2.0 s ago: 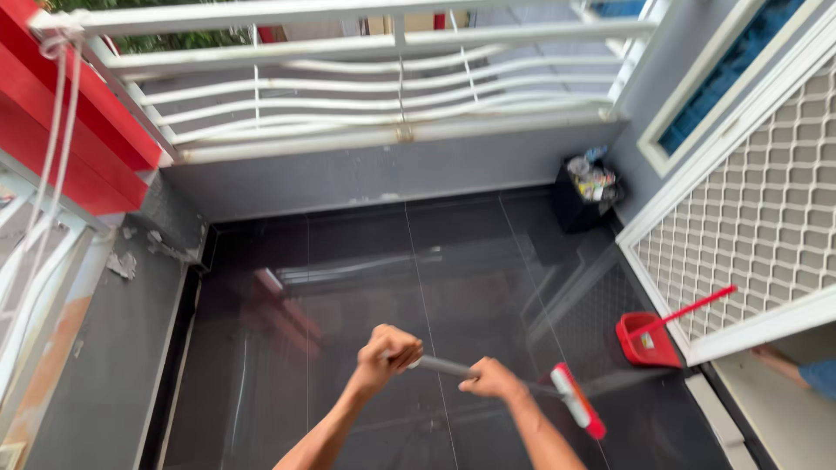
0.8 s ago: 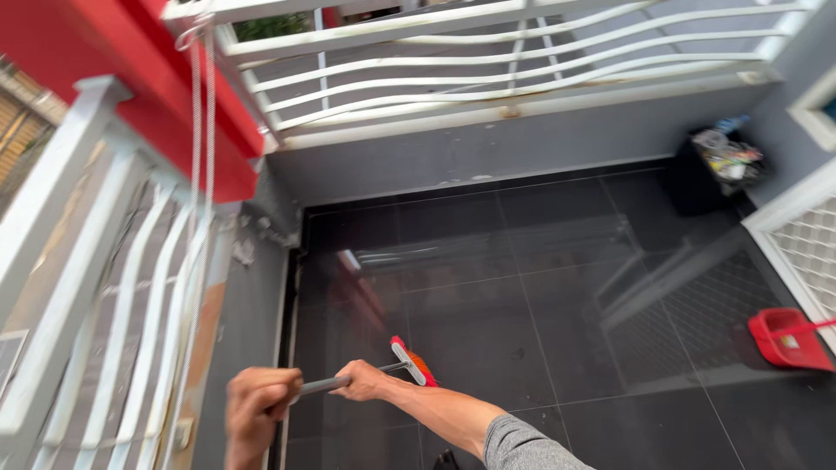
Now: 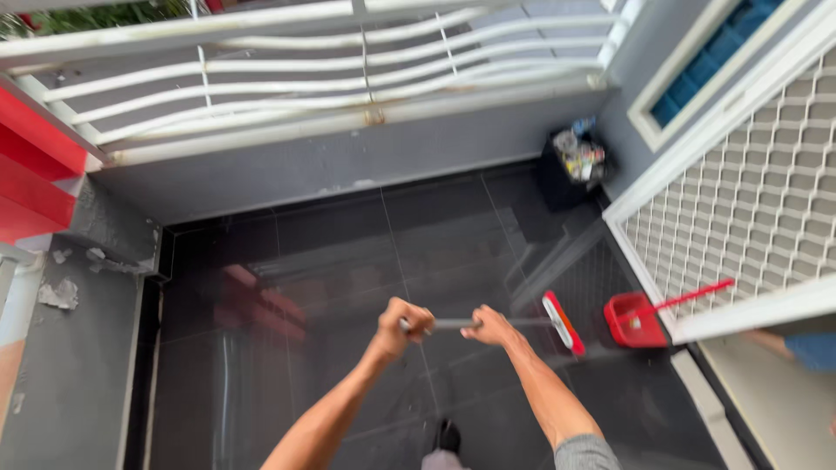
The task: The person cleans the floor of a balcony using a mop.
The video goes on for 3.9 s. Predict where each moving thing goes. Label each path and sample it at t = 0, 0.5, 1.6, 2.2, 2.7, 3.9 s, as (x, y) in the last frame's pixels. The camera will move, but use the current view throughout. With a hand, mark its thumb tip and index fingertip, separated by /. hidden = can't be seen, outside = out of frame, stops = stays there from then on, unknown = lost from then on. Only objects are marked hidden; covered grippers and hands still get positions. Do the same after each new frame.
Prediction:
red broom with grey handle: (503, 322) (443, 348) (284, 312) (485, 258) (329, 260) (411, 230)
left hand: (408, 306)/(402, 330) (347, 324)/(337, 343) (96, 310)/(106, 319) (403, 234)/(400, 251) (199, 234)/(212, 250) (285, 169)/(288, 187)
right hand: (460, 333)/(476, 326) (398, 352)/(410, 353) (276, 325)/(282, 330) (444, 271)/(455, 269) (294, 277)/(307, 275) (380, 238)/(385, 241)

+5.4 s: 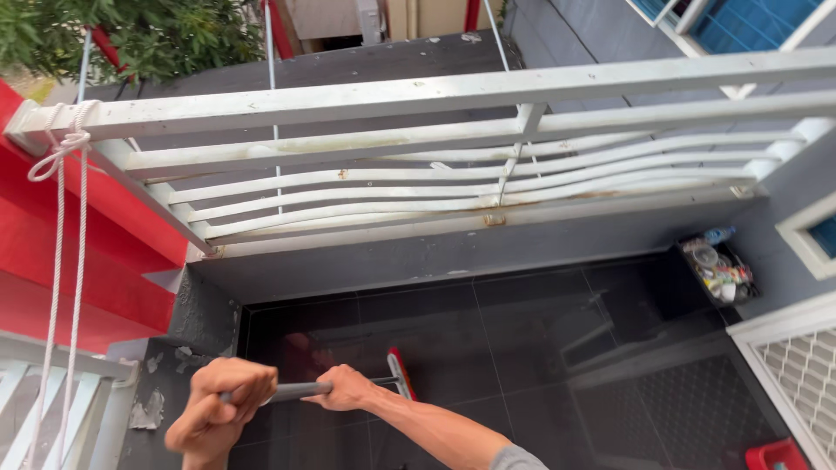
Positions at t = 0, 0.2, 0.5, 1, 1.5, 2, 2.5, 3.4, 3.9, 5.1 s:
red broom with grey handle: (353, 385) (435, 370) (585, 324) (579, 299) (368, 293) (354, 290) (572, 275) (489, 282) (339, 348) (644, 408)
left hand: (223, 418)/(221, 409) (349, 374)/(344, 373) (507, 302)/(496, 308) (510, 273)/(502, 284) (270, 262)/(269, 274) (250, 255)/(247, 259) (486, 227)/(478, 235) (415, 259)/(404, 268) (275, 358)/(267, 358) (571, 392)/(559, 400)
right hand: (308, 401)/(329, 403) (400, 373)/(414, 379) (527, 331)/(535, 334) (525, 310)/(535, 312) (335, 318)/(351, 318) (325, 322)/(342, 327) (518, 291)/(527, 297) (439, 311)/(450, 314) (314, 374)/(335, 372) (575, 400)/(582, 400)

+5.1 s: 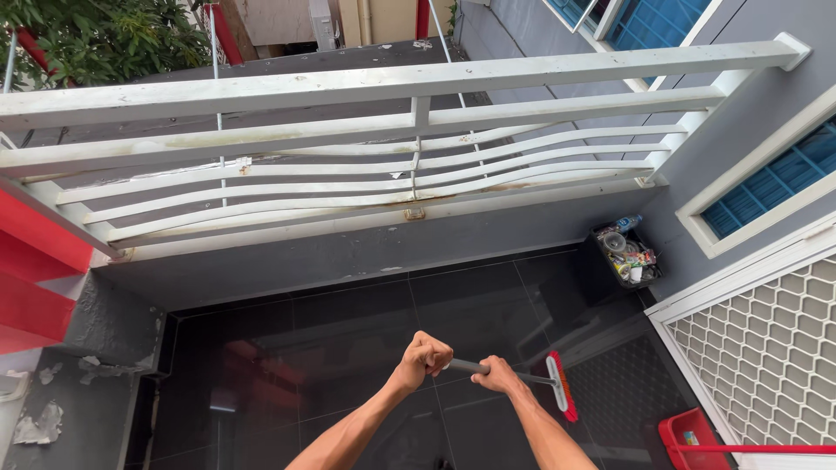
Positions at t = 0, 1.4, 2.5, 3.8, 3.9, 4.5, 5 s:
red broom with grey handle: (512, 375) outside outside outside outside outside outside
left hand: (429, 357)/(420, 366) outside outside outside outside outside unknown
right hand: (467, 375)/(474, 375) outside outside outside outside outside outside

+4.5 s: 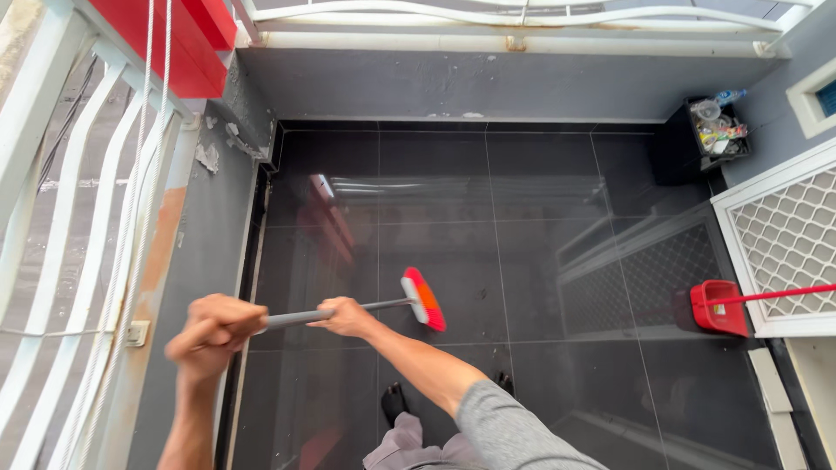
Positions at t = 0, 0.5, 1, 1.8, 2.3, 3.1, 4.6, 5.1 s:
red broom with grey handle: (358, 308) (424, 330) (672, 373) (404, 432) outside outside outside outside
left hand: (220, 330)/(218, 333) (278, 381)/(280, 377) (612, 344)/(604, 363) outside outside outside outside outside
right hand: (313, 325)/(329, 319) (386, 334)/(391, 334) (612, 361)/(623, 363) (349, 424)/(362, 417) outside outside/(657, 465) outside outside

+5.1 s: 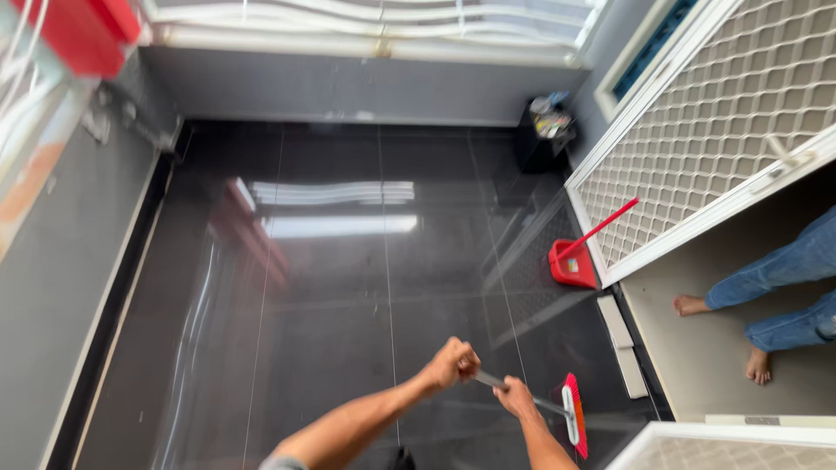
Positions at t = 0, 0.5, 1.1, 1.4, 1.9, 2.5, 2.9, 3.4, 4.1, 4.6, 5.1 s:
red broom with grey handle: (526, 397) (378, 405) (31, 421) (104, 426) (452, 400) (416, 456) (159, 434) outside (418, 393) (344, 384) (72, 425)
left hand: (470, 351)/(452, 368) (284, 352)/(271, 375) outside outside (357, 382)/(363, 402) (330, 404)/(313, 416) outside outside (280, 387)/(281, 397) (201, 359)/(210, 379) outside
right hand: (488, 385)/(497, 387) (345, 390)/(358, 392) (43, 425)/(55, 424) (126, 420)/(134, 422) (414, 392)/(427, 389) (387, 427)/(395, 434) (154, 427)/(167, 427) outside (386, 390)/(398, 392) (304, 389)/(315, 387) (5, 452)/(27, 454)

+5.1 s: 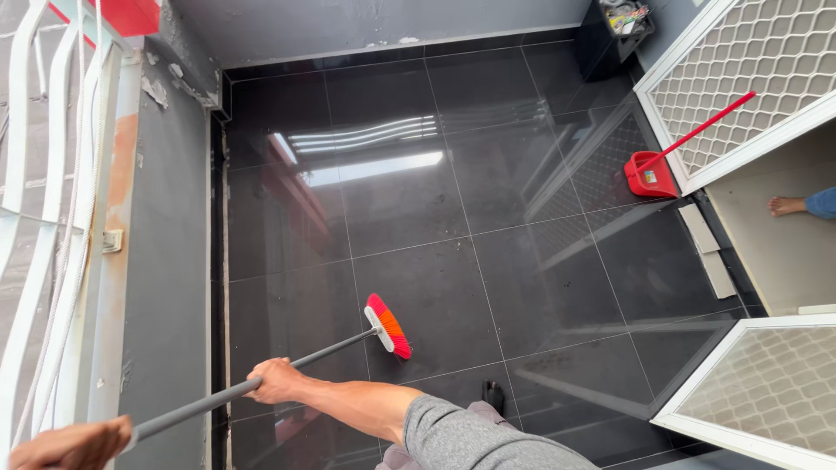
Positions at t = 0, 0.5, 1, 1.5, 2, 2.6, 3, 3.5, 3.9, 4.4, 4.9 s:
red broom with grey handle: (294, 366) (475, 270) (633, 241) (461, 224) (300, 231) (545, 176) (643, 175) (504, 161) (361, 161) (439, 115) (610, 102)
left hand: (82, 429)/(69, 455) (341, 276)/(340, 283) (561, 214)/(552, 225) (364, 178)/(359, 196) (166, 219)/(167, 231) (457, 120)/(448, 138) (587, 124)/(573, 141) (425, 110)/(415, 134) (247, 131)/(245, 150) (346, 69)/(343, 77) (548, 59)/(539, 74)
right hand: (244, 392)/(257, 392) (431, 285)/(437, 287) (571, 252)/(580, 250) (408, 244)/(421, 249) (272, 265)/(287, 265) (491, 205)/(495, 208) (585, 200)/(591, 199) (455, 188)/(466, 189) (325, 198)/(340, 198) (406, 156)/(416, 160) (555, 134)/(563, 136)

